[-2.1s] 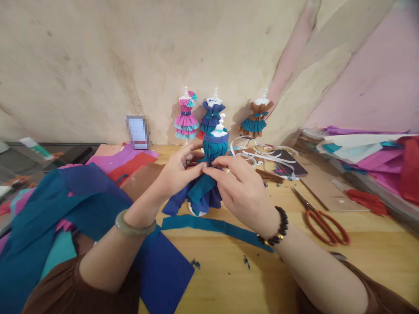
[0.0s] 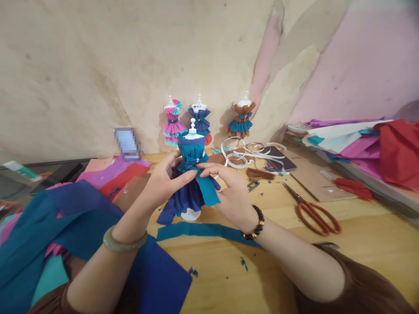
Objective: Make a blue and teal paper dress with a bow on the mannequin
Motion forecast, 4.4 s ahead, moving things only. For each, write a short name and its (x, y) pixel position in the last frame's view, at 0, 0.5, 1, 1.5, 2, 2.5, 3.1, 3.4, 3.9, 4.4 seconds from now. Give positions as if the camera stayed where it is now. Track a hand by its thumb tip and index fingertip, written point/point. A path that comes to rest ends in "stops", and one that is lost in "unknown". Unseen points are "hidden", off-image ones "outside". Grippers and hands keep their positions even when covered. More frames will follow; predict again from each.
mannequin with blue and teal paper dress: (191, 175) (191, 176) (190, 176) (193, 178) (197, 178) stops
left hand: (197, 171)/(194, 152) (193, 164)/(193, 154) (191, 163)/(193, 152) (196, 166)/(198, 155) (201, 170)/(201, 157) (199, 170)/(201, 159) (200, 172)/(201, 158) (203, 177)/(202, 161) (204, 176)/(204, 166) (204, 175)/(205, 163)
right hand: (203, 182)/(200, 179) (202, 176)/(204, 179) (207, 171)/(209, 162) (210, 180)/(208, 172) (209, 177)/(203, 180) (205, 181)/(202, 180) (205, 174)/(206, 180) (207, 172)/(208, 179) (208, 171)/(209, 180) (207, 175)/(204, 179)

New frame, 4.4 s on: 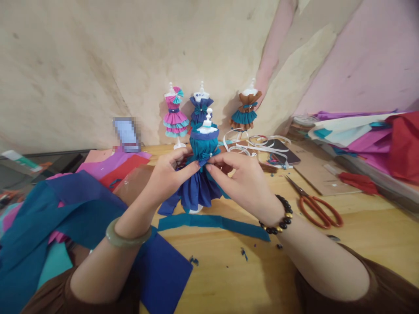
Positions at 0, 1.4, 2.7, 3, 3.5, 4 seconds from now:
mannequin with blue and teal paper dress: (200, 168) (195, 167) (196, 182) (197, 182) (197, 182) (199, 179)
left hand: (206, 165)/(207, 153) (196, 158)/(181, 154) (198, 163)/(186, 148) (199, 165)/(188, 148) (200, 164)/(186, 153) (197, 166)/(198, 173)
right hand: (209, 166)/(205, 170) (206, 169)/(197, 158) (203, 169)/(206, 168) (204, 170)/(202, 171) (205, 169)/(205, 173) (207, 167)/(206, 170)

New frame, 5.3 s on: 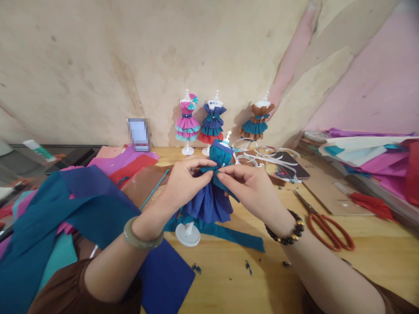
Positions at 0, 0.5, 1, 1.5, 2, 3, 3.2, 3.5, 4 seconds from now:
left hand: (213, 173)/(218, 166) (212, 173)/(218, 165) (215, 174)/(219, 164) (215, 174)/(220, 165) (216, 172)/(210, 162) (211, 167)/(213, 167) (212, 167)/(217, 160) (216, 170)/(217, 163) (213, 168)/(214, 163)
right hand: (218, 175)/(213, 177) (222, 174)/(215, 173) (222, 172)/(221, 173) (223, 171)/(223, 173) (223, 171)/(223, 174) (221, 174)/(218, 176) (222, 174)/(215, 174) stops

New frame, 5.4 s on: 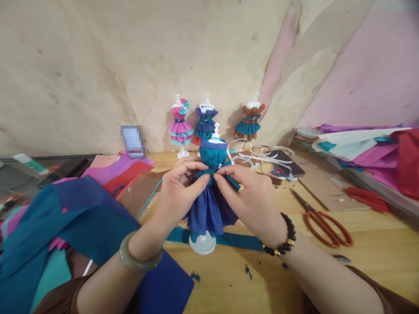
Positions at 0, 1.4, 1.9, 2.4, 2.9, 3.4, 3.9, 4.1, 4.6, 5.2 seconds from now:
left hand: (210, 177)/(207, 170) (207, 171)/(192, 158) (211, 176)/(196, 157) (208, 173)/(192, 148) (209, 174)/(194, 146) (209, 175)/(193, 146) (210, 176)/(194, 146) (211, 177)/(195, 146) (214, 178)/(197, 145) (214, 178)/(192, 143)
right hand: (217, 176)/(215, 176) (216, 177)/(213, 181) (216, 176)/(216, 177) (216, 177)/(213, 180) (215, 178)/(209, 177) (214, 180)/(209, 181) (215, 177)/(213, 178) (215, 177)/(214, 178) (216, 176)/(221, 172) (215, 176)/(220, 166)

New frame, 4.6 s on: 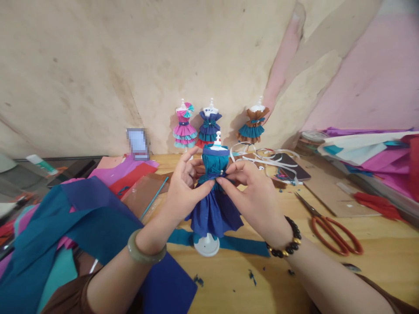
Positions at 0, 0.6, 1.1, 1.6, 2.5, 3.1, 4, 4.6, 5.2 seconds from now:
left hand: (219, 181)/(201, 148) (218, 181)/(197, 146) (214, 178)/(194, 145) (212, 176)/(190, 145) (214, 178)/(193, 145) (217, 180)/(196, 144) (213, 178)/(190, 140) stops
right hand: (220, 179)/(226, 175) (219, 179)/(225, 169) (222, 182)/(220, 162) (222, 182)/(220, 163) (221, 181)/(222, 159) (223, 182)/(222, 155) (223, 179)/(222, 158) (225, 173)/(224, 156) (218, 179)/(224, 163)

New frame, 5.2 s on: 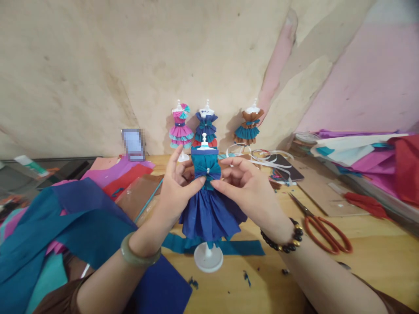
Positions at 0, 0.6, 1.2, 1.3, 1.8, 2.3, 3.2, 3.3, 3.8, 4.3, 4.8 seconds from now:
left hand: (207, 178)/(184, 145) (210, 180)/(190, 148) (211, 181)/(188, 147) (211, 181)/(188, 147) (211, 181)/(190, 146) (211, 180)/(189, 147) (211, 180)/(189, 147) (212, 181)/(188, 147) (212, 184)/(187, 146) (215, 187)/(187, 144) (194, 175)/(181, 146)
right hand: (212, 181)/(219, 165) (214, 180)/(218, 161) (213, 180)/(218, 162) (213, 180)/(218, 162) (213, 181)/(218, 160) (211, 184)/(216, 158) (211, 182)/(219, 162) (212, 182)/(219, 161) (210, 184)/(223, 173) (210, 182)/(223, 175) (209, 184)/(209, 177)

